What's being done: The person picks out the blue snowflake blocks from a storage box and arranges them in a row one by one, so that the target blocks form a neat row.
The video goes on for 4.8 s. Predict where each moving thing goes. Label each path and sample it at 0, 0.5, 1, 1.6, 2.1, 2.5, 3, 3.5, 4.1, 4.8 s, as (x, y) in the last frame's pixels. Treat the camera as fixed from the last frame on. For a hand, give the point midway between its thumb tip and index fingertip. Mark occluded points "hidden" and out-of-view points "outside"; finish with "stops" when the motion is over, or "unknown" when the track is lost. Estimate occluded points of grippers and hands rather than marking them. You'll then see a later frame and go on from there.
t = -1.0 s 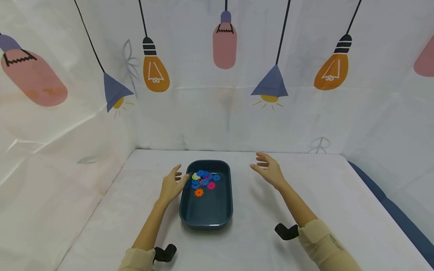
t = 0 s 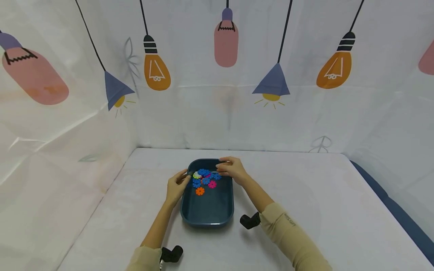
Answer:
right hand: (218, 164) (207, 167) (204, 175) (201, 170) (199, 173) (199, 176) (196, 178) (198, 178) (198, 178) (193, 179)

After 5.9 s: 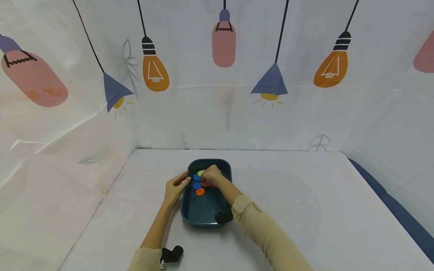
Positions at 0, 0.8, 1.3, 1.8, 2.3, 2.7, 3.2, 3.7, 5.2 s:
blue snowflake block: (197, 186) (195, 189) (195, 191) (216, 172) (243, 170) (247, 178) (246, 181) stops
right hand: (200, 180) (189, 186) (194, 189) (218, 170) (246, 169) (251, 178) (253, 180) (235, 165) (197, 174)

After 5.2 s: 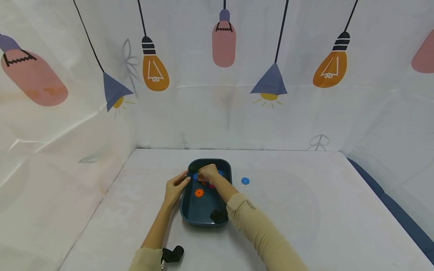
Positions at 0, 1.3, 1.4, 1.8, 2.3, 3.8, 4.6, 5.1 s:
blue snowflake block: (196, 177) (196, 177) (196, 177) (194, 174) (191, 175) (252, 173) (254, 181) (253, 181)
right hand: (197, 174) (201, 177) (204, 176) (196, 174) (193, 174) (257, 174) (260, 181) (260, 181)

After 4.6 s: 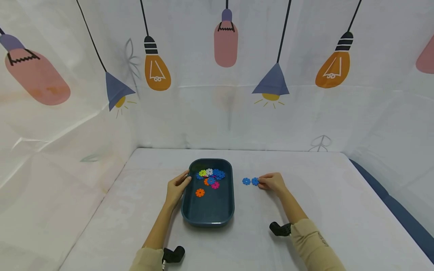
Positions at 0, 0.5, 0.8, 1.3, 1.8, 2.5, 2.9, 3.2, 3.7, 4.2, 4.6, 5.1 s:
blue snowflake block: (199, 176) (199, 176) (199, 176) (199, 176) (199, 176) (199, 176) (200, 176) (196, 176) (197, 173) (197, 170) (210, 164) (247, 168)
right hand: (261, 181) (261, 181) (258, 175) (221, 164) (200, 167) (202, 172) (203, 173) (199, 175) (191, 177) (199, 170) (214, 164) (253, 168)

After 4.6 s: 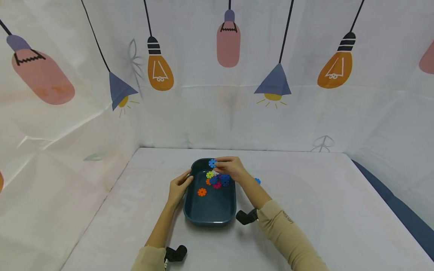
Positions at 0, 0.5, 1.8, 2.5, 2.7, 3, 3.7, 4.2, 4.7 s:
blue snowflake block: (212, 163) (249, 168) (265, 182) stops
blue snowflake block: (214, 180) (214, 180) (214, 180) (214, 180) (214, 180) (214, 180) (214, 180) (214, 180) (205, 184)
right hand: (216, 163) (255, 168) (271, 182) (274, 180) (275, 179) (263, 171) (217, 167) (212, 174) (208, 177)

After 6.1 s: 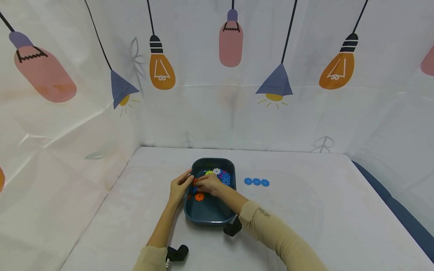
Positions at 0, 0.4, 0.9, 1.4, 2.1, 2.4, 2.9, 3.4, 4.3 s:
blue snowflake block: (196, 190) (196, 191) (194, 192) (203, 184) (215, 173) (241, 169) (270, 174) (275, 182) (273, 183)
right hand: (194, 185) (194, 184) (198, 188) (193, 190) (220, 170) (247, 167) (278, 172) (283, 181) (282, 180)

